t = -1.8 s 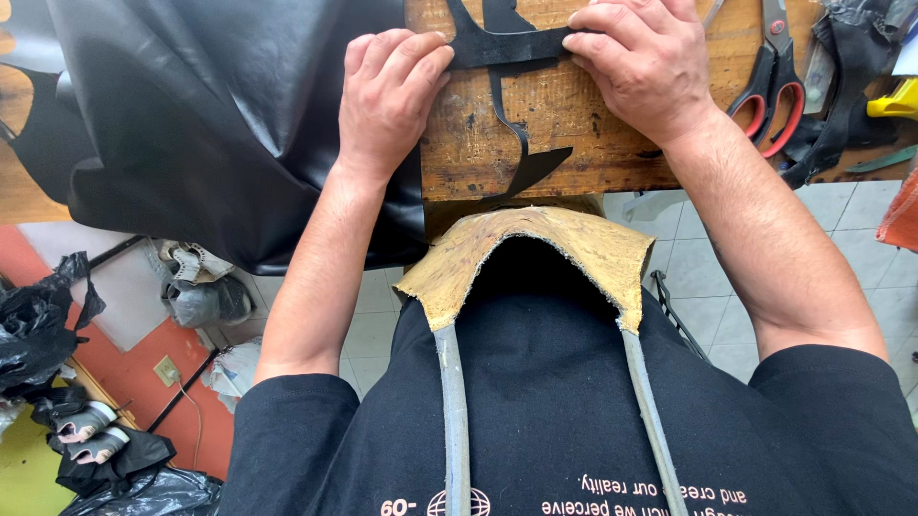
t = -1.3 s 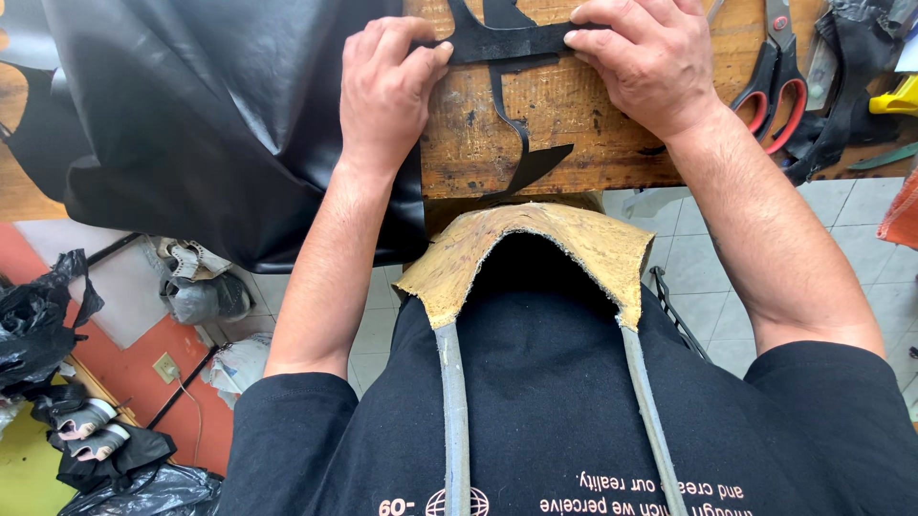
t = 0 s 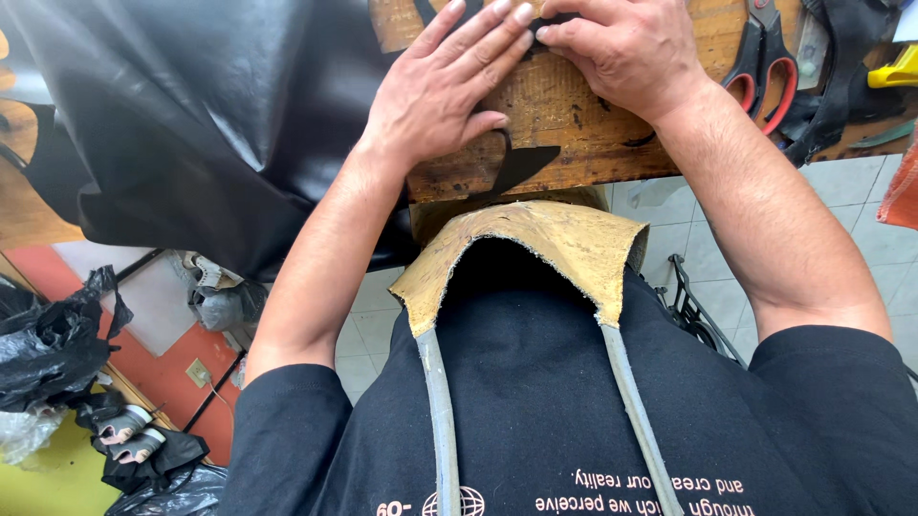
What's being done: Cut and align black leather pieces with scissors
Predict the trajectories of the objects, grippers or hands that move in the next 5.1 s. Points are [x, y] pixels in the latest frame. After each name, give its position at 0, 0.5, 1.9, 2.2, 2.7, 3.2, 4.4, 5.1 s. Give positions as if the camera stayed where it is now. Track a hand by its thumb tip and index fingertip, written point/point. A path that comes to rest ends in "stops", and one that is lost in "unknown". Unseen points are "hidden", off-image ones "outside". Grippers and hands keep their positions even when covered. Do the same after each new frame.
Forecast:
smooth black branched leather cutout: [534, 29] [570, 26] [570, 23] [564, 27] [535, 33] [475, 47] [496, 43] [500, 19]
left hand: [517, 122]/[531, 34] [522, 124]/[532, 34] [515, 107]/[532, 33] [513, 107]/[531, 33] [508, 115]/[521, 32] [397, 88]/[382, 41] [413, 59]/[410, 78] [401, 22]/[396, 17]
right hand: [547, 28]/[546, 38] [641, 24]/[658, 9] [637, 20]/[644, 20] [618, 38]/[629, 17] [534, 105]/[546, 23] [533, 107]/[544, 25] [556, 56]/[543, 20] [597, 21]/[590, 9]

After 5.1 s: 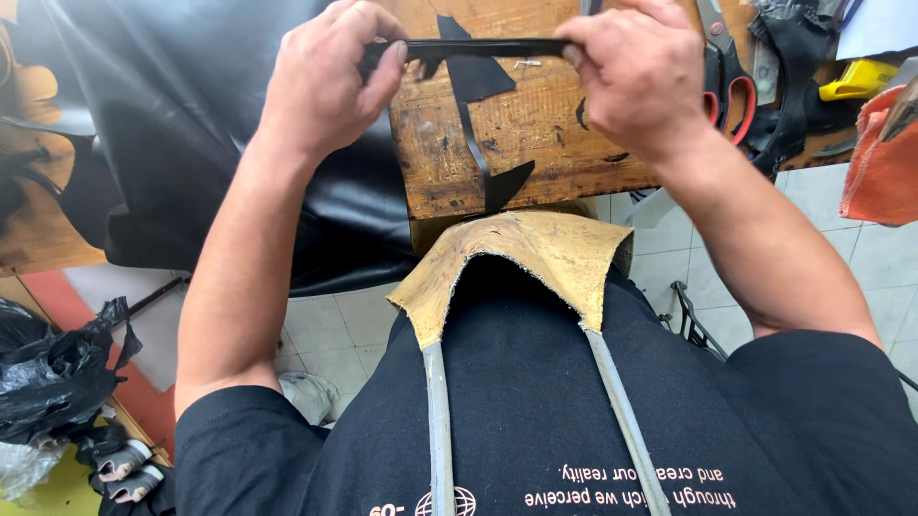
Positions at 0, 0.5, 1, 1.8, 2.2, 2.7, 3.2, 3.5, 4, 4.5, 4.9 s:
smooth black branched leather cutout: [480, 44] [481, 99] [463, 129] [660, 108] [692, 161] [604, 165] [548, 163] [532, 196] [524, 215] [383, 180] [354, 152]
worn black sandal strap with buckle: [480, 53] [480, 121] [456, 150] [478, 90] [490, 27] [467, 39] stops
left hand: [396, 49]/[391, 45] [378, 103]/[390, 100] [379, 137]/[390, 137] [374, 71]/[389, 51] [435, 42]/outside [571, 195]/[565, 188] [453, 217]/[457, 215] [480, 204]/[494, 160] [485, 243]/[484, 238] [382, 191]/[378, 188] [343, 155]/[319, 124]
right hand: [563, 44]/[557, 34] [589, 104]/[579, 92] [562, 130]/[555, 124] [668, 115]/[676, 91] [667, 198]/[712, 137] [619, 177]/[637, 120] [628, 111]/[638, 92] [567, 165]/[576, 139] [573, 178]/[586, 155] [732, 114]/[752, 101] [808, 95]/[823, 76]

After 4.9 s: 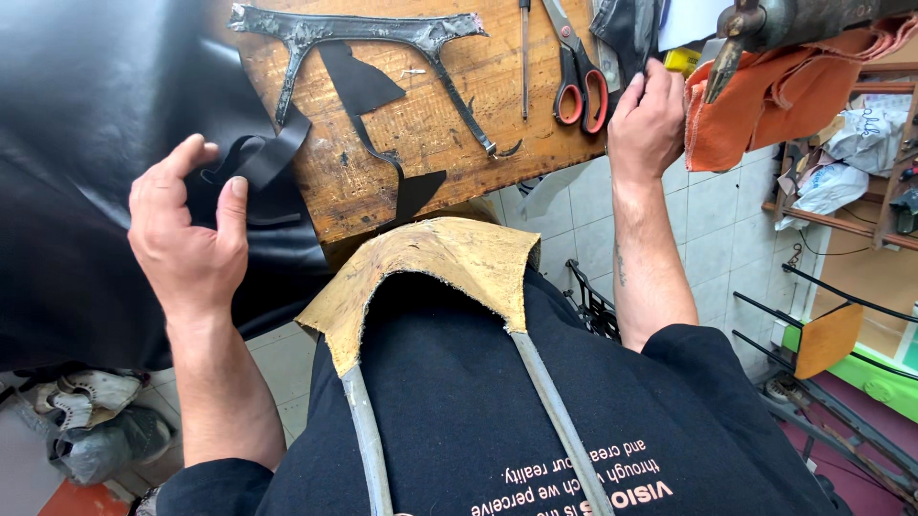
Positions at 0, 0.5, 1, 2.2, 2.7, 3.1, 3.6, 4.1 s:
smooth black branched leather cutout: [247, 169] [254, 194] stops
worn hourglass-shaped black leather piece: [634, 57] [589, 101] [441, 172] [431, 182] [435, 163] [434, 162] [439, 159] [446, 152]
left hand: [233, 175]/[198, 142] [259, 168]/[224, 129] [422, 147]/[422, 133] [408, 186]/[408, 169] [370, 148]/[392, 160] [370, 155]/[384, 162] [374, 158]/[378, 165] [383, 169]/[376, 161]
right hand: [642, 77]/[650, 61] [596, 118]/[595, 111] [455, 187]/[455, 180] [457, 195]/[454, 143] [511, 147]/[516, 107] [506, 151]/[507, 118] [507, 149]/[512, 119] [514, 137]/[521, 108]

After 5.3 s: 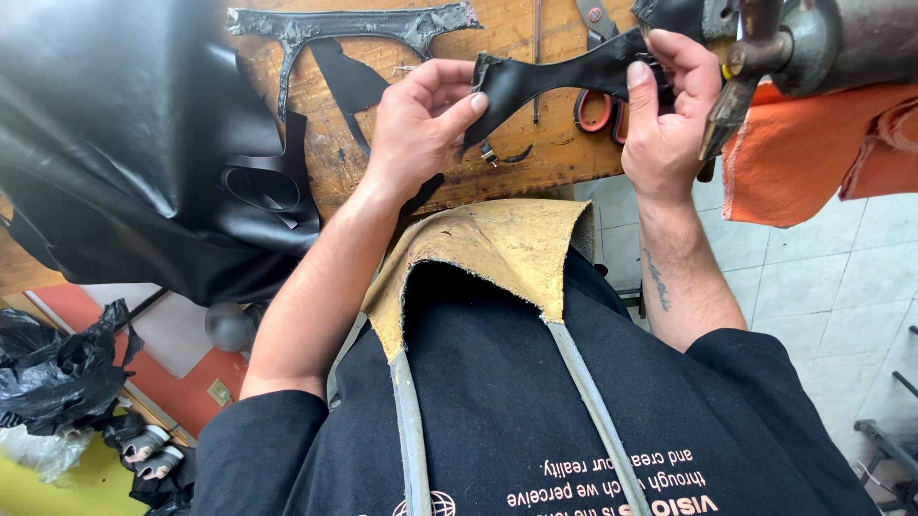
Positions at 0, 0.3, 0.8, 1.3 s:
worn hourglass-shaped black leather piece: [559, 75] [604, 54] [617, 46] [617, 46]
left hand: [484, 100]/[480, 75] [526, 77]/[523, 47] [438, 190]/[433, 189] [260, 261]/[257, 254]
right hand: [641, 64]/[660, 37] [689, 55]/[718, 19] [610, 148]/[633, 111] [440, 181]/[438, 161]

